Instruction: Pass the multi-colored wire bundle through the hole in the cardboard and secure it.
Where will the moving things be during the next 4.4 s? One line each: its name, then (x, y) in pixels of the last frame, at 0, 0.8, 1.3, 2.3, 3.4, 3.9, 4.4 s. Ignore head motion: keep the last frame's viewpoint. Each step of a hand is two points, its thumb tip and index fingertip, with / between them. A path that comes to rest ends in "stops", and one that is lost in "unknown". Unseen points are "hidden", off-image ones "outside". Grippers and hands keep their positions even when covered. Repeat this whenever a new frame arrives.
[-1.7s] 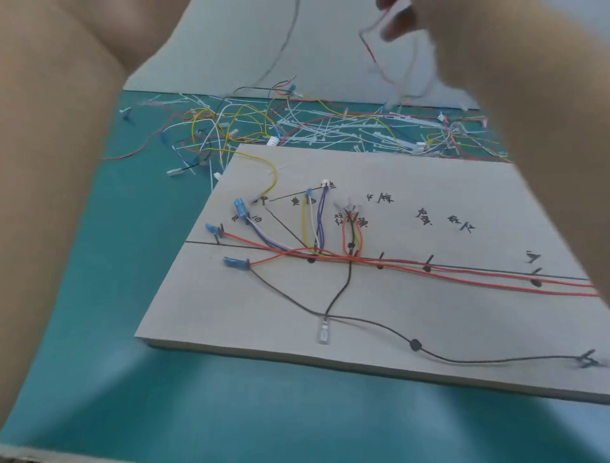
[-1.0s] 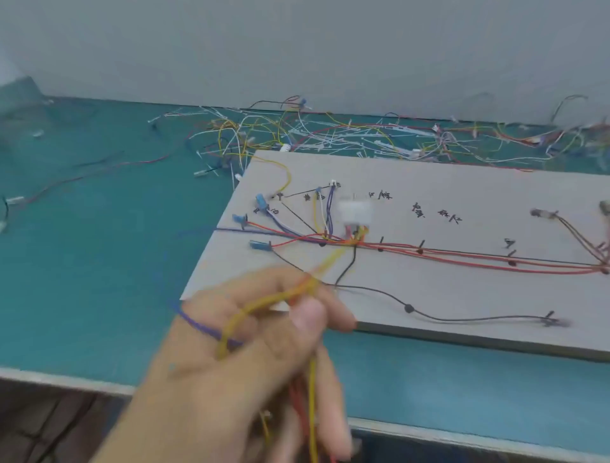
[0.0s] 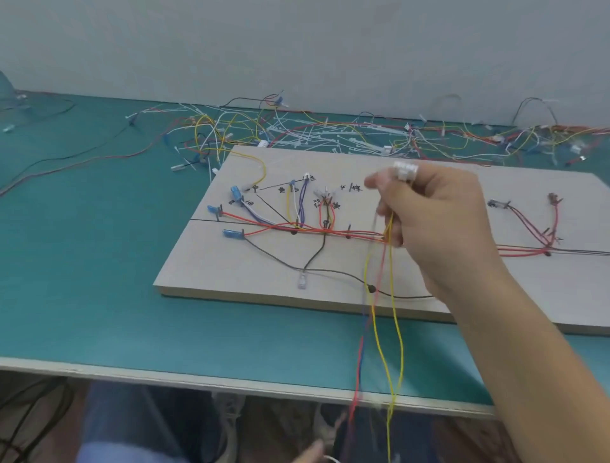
multi-colored wire bundle with white connector: hidden hidden (316, 299) (298, 316) (270, 318) (310, 266) hidden

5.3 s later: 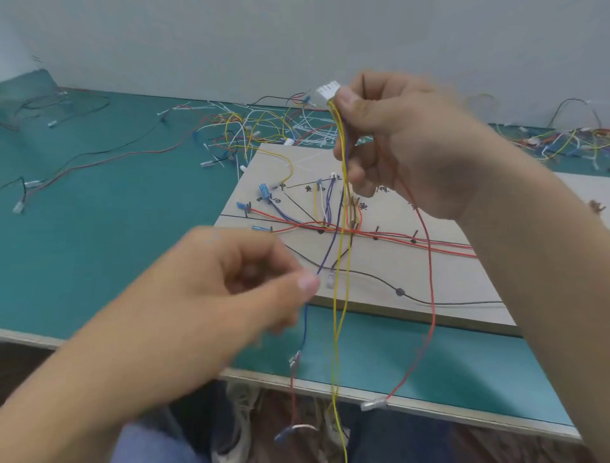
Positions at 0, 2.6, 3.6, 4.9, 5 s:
multi-colored wire bundle with white connector: hidden (323, 277) (288, 262) (302, 270) (300, 272)

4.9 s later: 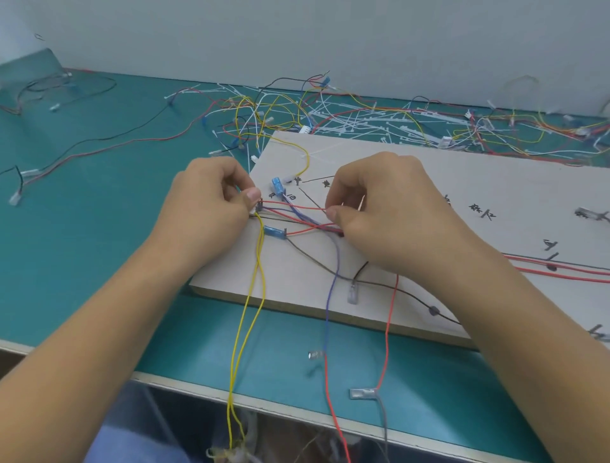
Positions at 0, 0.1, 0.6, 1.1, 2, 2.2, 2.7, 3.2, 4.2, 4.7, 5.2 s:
multi-colored wire bundle with white connector: (319, 277) (316, 279) (303, 279) (303, 277) (348, 233) (349, 232) (365, 234) (380, 236) (333, 224) (389, 232) (395, 227)
left hand: (254, 189)/(253, 198) (253, 189)/(252, 199) (253, 199)/(259, 199) (244, 193)/(284, 188) (359, 230)/(357, 221) (360, 229)/(357, 221) (368, 228)/(372, 226) (382, 229)/(383, 219) (327, 218)/(338, 210) (377, 228)/(383, 222) (385, 228)/(383, 224)
right hand: (334, 209)/(332, 215) (337, 213)/(333, 219) (360, 216)/(338, 225) (368, 224)/(358, 224) (427, 230)/(411, 232) (436, 226)/(414, 232) (425, 233)/(443, 241) (453, 244)/(465, 242) (371, 220)/(384, 222) (411, 231)/(411, 232) (436, 231)/(444, 235)

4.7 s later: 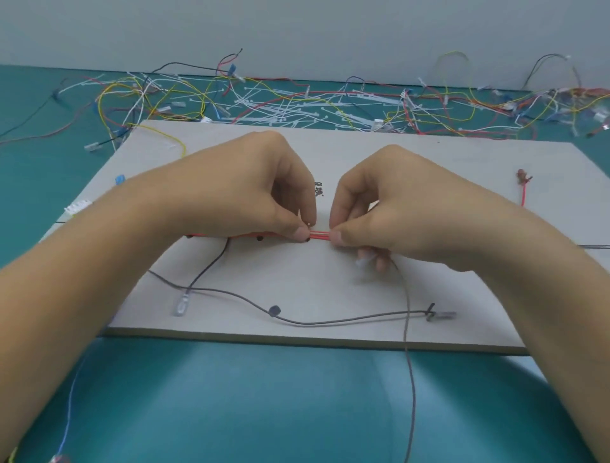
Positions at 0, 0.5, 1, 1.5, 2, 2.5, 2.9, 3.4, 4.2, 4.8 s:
multi-colored wire bundle with white connector: (319, 236) (324, 231) (323, 227) (321, 227) (319, 228) (316, 233) (314, 234) (313, 246) (283, 238) (255, 229)
left hand: (307, 233)/(311, 226) (315, 232)/(311, 228) (318, 231)/(311, 227) (316, 234)/(310, 229) (315, 236)/(298, 227) (314, 238)/(283, 218) (311, 238)/(285, 220) (351, 291)/(323, 277) (250, 305)/(243, 279) (254, 155)/(263, 143)
right hand: (343, 232)/(341, 235) (367, 231)/(376, 234) (377, 200)/(375, 199) (363, 189)/(362, 189) (332, 178)/(333, 185) (320, 208)/(309, 190) (328, 226)/(313, 218) (325, 230)/(312, 224) (317, 220)/(304, 233) (318, 224)/(307, 235)

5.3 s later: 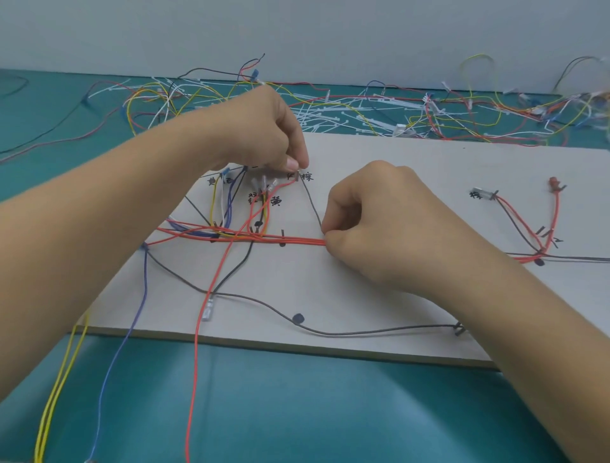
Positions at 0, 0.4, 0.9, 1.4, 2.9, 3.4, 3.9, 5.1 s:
multi-colored wire bundle with white connector: (276, 238) (271, 237) (230, 235) (278, 239) (343, 239) (345, 239) (263, 226) (191, 222)
left hand: (294, 167)/(306, 162) (288, 178)/(302, 172) (283, 148)/(292, 151) (287, 177)/(300, 173) (335, 236)/(344, 234) (343, 238)/(336, 235) (255, 228)/(257, 218) (336, 219)/(354, 225)
right hand: (338, 231)/(330, 241) (309, 230)/(280, 204) (255, 215)/(233, 226) (318, 235)/(305, 242) (419, 243)/(433, 238) (423, 242)/(439, 251) (337, 229)/(359, 224) (433, 242)/(452, 235)

